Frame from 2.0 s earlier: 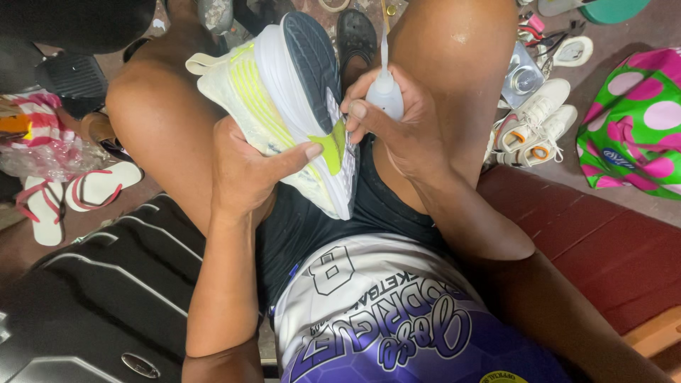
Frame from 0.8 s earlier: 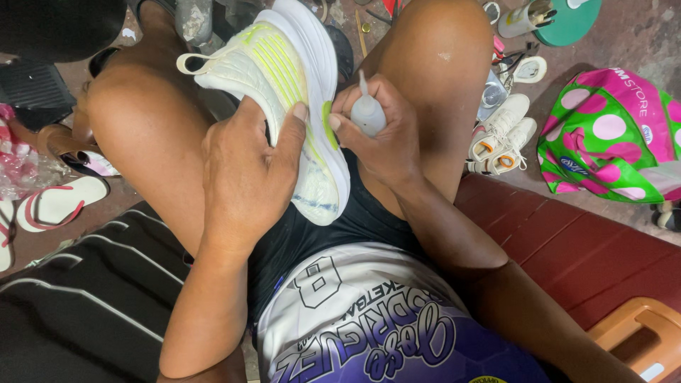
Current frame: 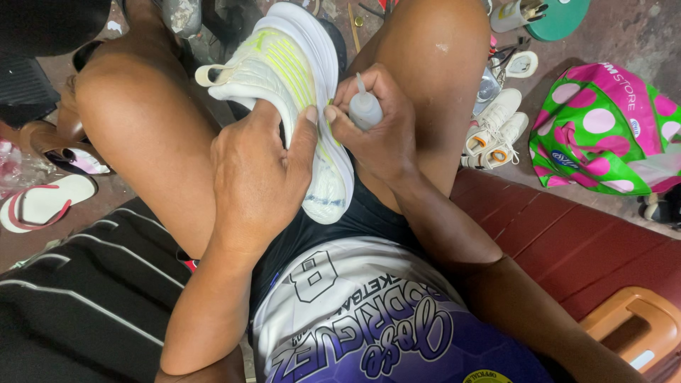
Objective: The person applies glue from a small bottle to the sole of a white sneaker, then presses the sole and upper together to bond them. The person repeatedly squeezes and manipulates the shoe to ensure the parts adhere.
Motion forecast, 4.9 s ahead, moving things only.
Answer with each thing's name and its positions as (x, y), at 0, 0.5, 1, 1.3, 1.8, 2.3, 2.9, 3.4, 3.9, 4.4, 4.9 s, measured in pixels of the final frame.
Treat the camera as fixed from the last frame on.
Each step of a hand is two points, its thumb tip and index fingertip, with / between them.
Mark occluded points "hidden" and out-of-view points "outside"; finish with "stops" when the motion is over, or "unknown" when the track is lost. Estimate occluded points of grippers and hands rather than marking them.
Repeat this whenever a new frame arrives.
white sneaker with neon stripes: (295, 106) (293, 109) (286, 103) (290, 112) (276, 99) (282, 102) (127, 55) outside (68, 142) (119, 143) (141, 104)
small glue bottle with long nozzle: (365, 109) (361, 107) (360, 104) (364, 101) (356, 106) (355, 106) (382, 100) (396, 97) (392, 57) (371, 57) (309, 106)
left hand: (312, 112)/(293, 122) (308, 110)/(290, 120) (298, 99)/(282, 111) (294, 100)/(286, 102) (287, 95)/(275, 103) (295, 101)/(279, 113) (155, 115)/(141, 62) outside (29, 109)/(34, 115) (105, 131)/(91, 132) (134, 48)/(94, 83)
right hand: (328, 110)/(349, 102) (327, 110)/(343, 99) (323, 116)/(342, 102) (334, 108)/(347, 99) (321, 118)/(340, 105) (328, 120)/(339, 106) (339, 113)/(361, 101) (363, 105)/(373, 95) (359, 64)/(371, 64) (340, 67)/(356, 62) (264, 142)/(291, 94)

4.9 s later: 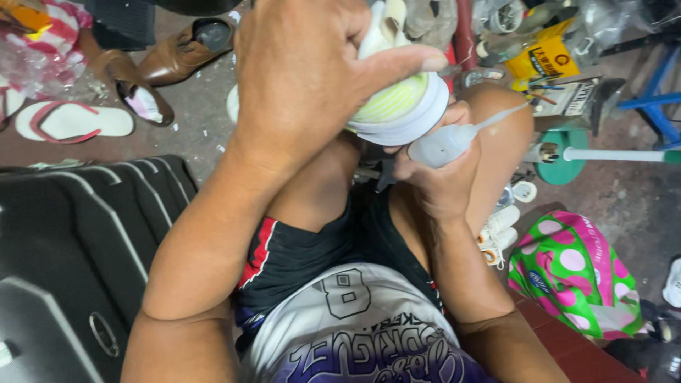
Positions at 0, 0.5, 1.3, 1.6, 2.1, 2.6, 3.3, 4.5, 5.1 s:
white sneaker with neon stripes: (396, 90) (426, 103) (428, 122) (432, 120) (419, 123) (409, 112) (411, 112) (409, 122) (387, 149)
small glue bottle with long nozzle: (445, 145) (483, 122) (481, 133) (479, 134) (463, 130) (471, 139) (462, 139) (461, 148) (475, 136)
left hand: (444, 59)/(363, 57) (423, 105)/(422, 81) (445, 85)/(433, 62) (437, 106)/(430, 81) (419, 105)/(418, 76) (412, 116)/(400, 97) (424, 134)/(411, 112) (408, 120)/(402, 93) (376, 113)/(395, 80)
right hand: (395, 154)/(428, 129) (462, 128)/(455, 82) (464, 126)/(451, 105) (462, 127)/(449, 108) (448, 119)/(434, 128) (428, 128)/(453, 131) (423, 131)/(447, 130) (421, 137)/(448, 139) (435, 151)/(455, 130)

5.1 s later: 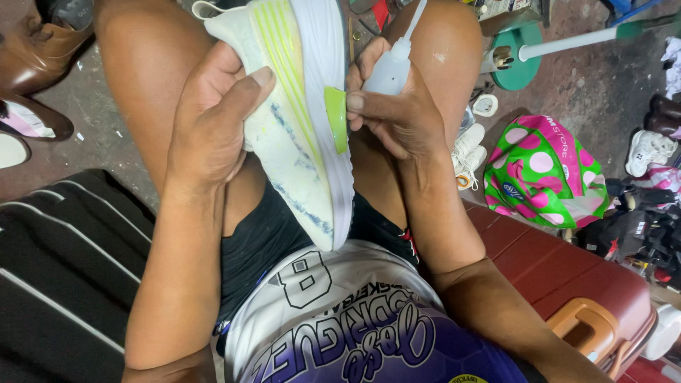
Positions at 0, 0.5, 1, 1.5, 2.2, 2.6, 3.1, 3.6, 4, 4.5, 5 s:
white sneaker with neon stripes: (293, 112) (236, 104) (207, 115) (203, 93) (210, 88) (202, 110) (218, 109) (197, 129) outside (79, 70) (124, 130)
small glue bottle with long nozzle: (388, 72) (367, 106) (333, 107) (360, 98) (335, 114) (351, 75) (302, 88) (363, 68) (418, 53) (410, 48) (401, 31)
left hand: (264, 73)/(275, 28) (223, 118)/(200, 76) (234, 117)/(207, 125) (231, 91)/(202, 102) (237, 86)/(219, 115) (220, 124)/(205, 110) (240, 134)/(231, 112) (201, 155)/(178, 101) outside (104, 89)/(79, 72) (155, 97)/(160, 97)
right hand: (351, 99)/(367, 71) (328, 153)/(334, 94) (296, 152)/(300, 105) (334, 104)/(343, 84) (323, 127)/(336, 89) (320, 101)/(337, 54) (269, 110)/(283, 74) (357, 73)/(345, 56) (425, 58)/(407, 42) (411, 52)/(402, 46) (410, 31)/(402, 24)

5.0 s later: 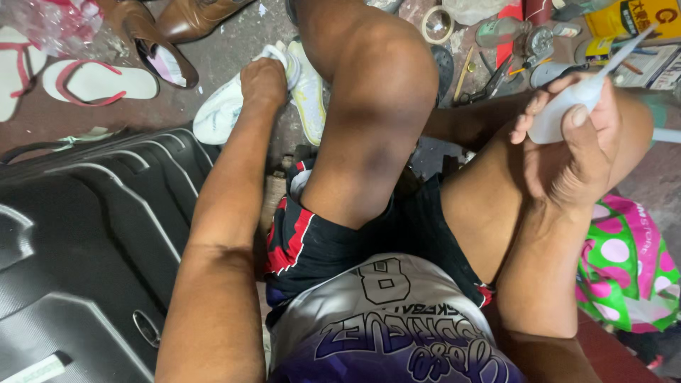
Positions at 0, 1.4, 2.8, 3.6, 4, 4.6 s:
white sneaker with neon stripes: (236, 98) (254, 103) hidden hidden hidden hidden
small glue bottle with long nozzle: (566, 109) (586, 121) (548, 130) (480, 104) (479, 107) hidden
detached sneaker sole with blue-grey tread: (308, 96) (308, 96) (317, 92) (286, 135) (259, 120) (178, 75)
left hand: (271, 75)/(274, 76) (237, 89)/(244, 95) (337, 159)/(331, 161) (293, 142)/(276, 146) (263, 143)/(236, 130) (252, 108)/(203, 74)
right hand: (579, 114)/(568, 100) (585, 125)/(577, 106) (555, 112)/(557, 116) (498, 83)/(514, 81) (490, 94)/(505, 92) (531, 103)/(507, 98)

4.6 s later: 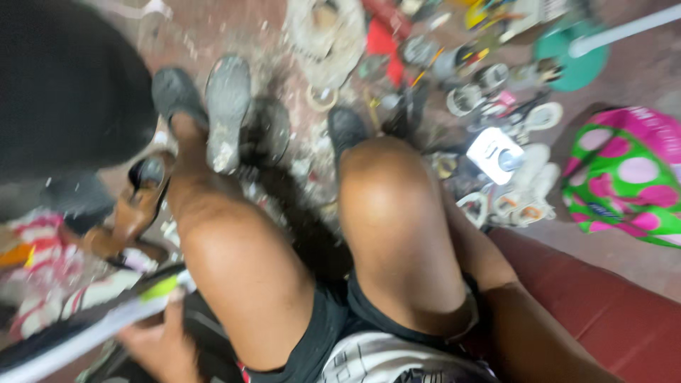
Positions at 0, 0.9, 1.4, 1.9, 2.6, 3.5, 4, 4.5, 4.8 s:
detached sneaker sole with blue-grey tread: (96, 324) (153, 324) (177, 298) (176, 296) (176, 285) hidden hidden (161, 342) (261, 352)
left hand: (179, 288)/(129, 291) outside/(198, 271) outside/(233, 272) outside/(234, 283) outside/(229, 279) (166, 351)/(221, 242) (131, 322)/(207, 220) outside/(196, 321) outside/(283, 374)
right hand: (399, 134)/(380, 138) (370, 189)/(367, 159) (355, 209)/(353, 178) (354, 212)/(355, 181) (354, 205)/(351, 173) outside outside unknown

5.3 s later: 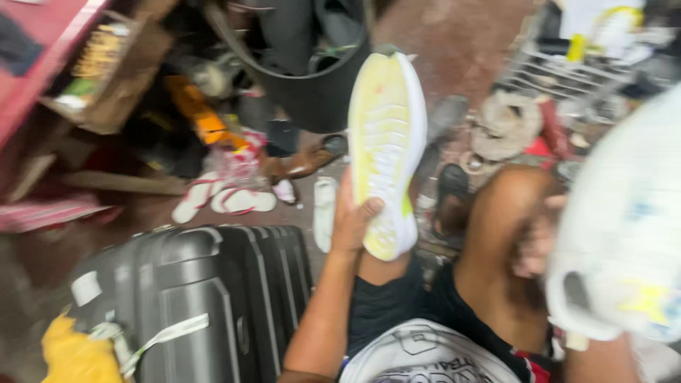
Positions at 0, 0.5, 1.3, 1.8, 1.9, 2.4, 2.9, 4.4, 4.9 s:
detached sneaker sole with blue-grey tread: (386, 154) (361, 179) (353, 192) (355, 195) (360, 192) (437, 224) (447, 244) (447, 215) (447, 201)
soleless white sneaker upper: (623, 223) (430, 242) (453, 246) (434, 283) (437, 283) (454, 315) (446, 291) (438, 271) (436, 271)
left hand: (381, 206)/(377, 164) (362, 205)/(355, 192) (324, 171)/(340, 141) (302, 165)/(351, 127) (314, 177)/(360, 132) (414, 314)/(470, 197) (426, 321)/(489, 219) (430, 274)/(482, 195) (421, 244)/(472, 183)
right hand: (429, 194)/(422, 172) (409, 266)/(394, 236) (434, 296)/(405, 259) (447, 315)/(405, 275) (453, 316)/(407, 276) (492, 320)/(416, 283) (497, 292)/(415, 264) (477, 276)/(431, 256) (475, 274)/(437, 264)

